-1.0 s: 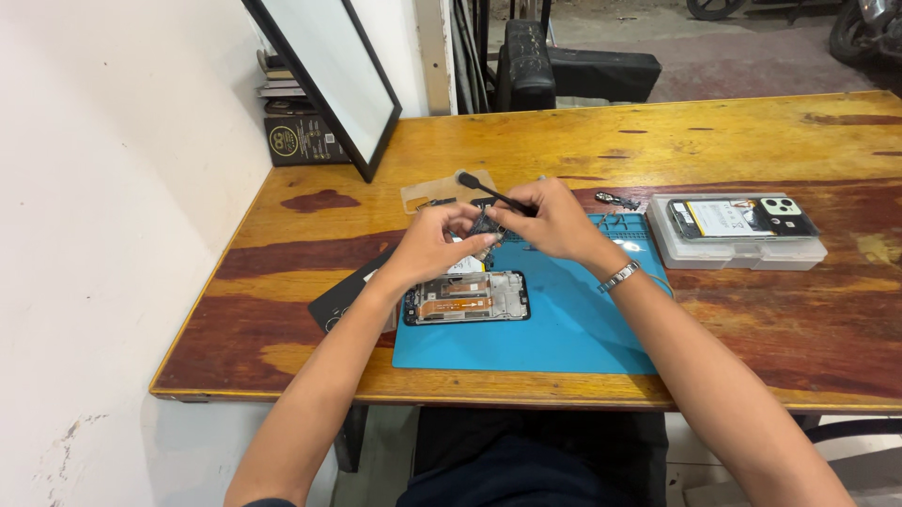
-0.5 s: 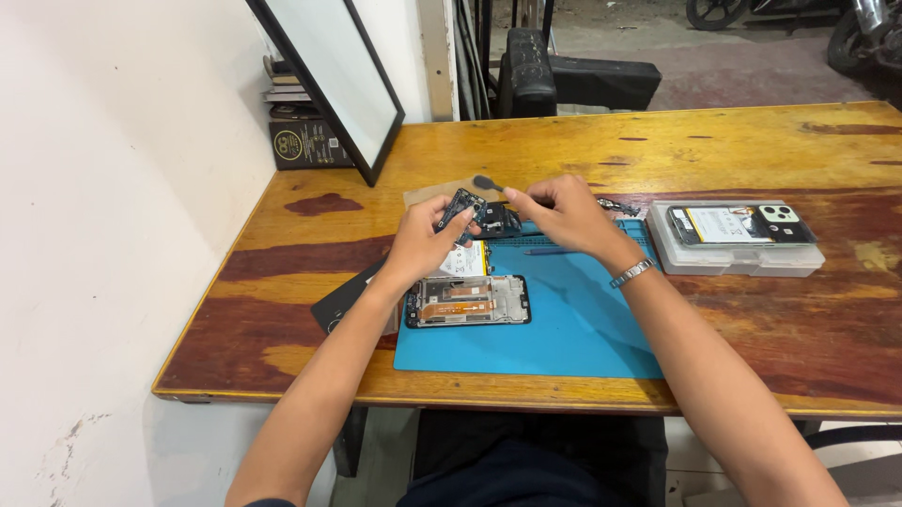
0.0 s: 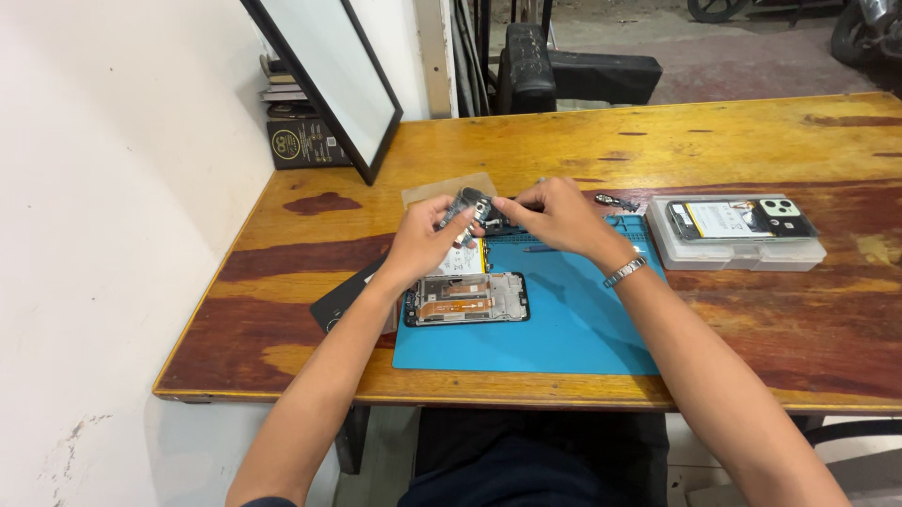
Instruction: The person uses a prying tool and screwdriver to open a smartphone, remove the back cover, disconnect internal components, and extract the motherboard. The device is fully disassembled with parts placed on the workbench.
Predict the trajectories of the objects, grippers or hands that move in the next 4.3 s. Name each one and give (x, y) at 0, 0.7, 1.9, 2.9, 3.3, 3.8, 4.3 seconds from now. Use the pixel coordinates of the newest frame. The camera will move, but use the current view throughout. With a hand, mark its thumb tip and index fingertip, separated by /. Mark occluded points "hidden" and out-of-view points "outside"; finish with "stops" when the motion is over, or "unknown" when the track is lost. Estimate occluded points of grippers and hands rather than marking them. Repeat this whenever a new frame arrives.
phone motherboard: (465, 215) (449, 210) (445, 203) (451, 207) (441, 197) stops
left hand: (473, 211)/(479, 212) (461, 206)/(466, 207) (459, 201)/(468, 203) (463, 207)/(473, 207) (453, 198)/(461, 201) stops
right hand: (498, 203)/(532, 227) (499, 210)/(511, 214) (492, 202)/(510, 208) (489, 208)/(519, 222) (489, 208)/(520, 221) (498, 202)/(527, 213) (499, 206)/(535, 217)

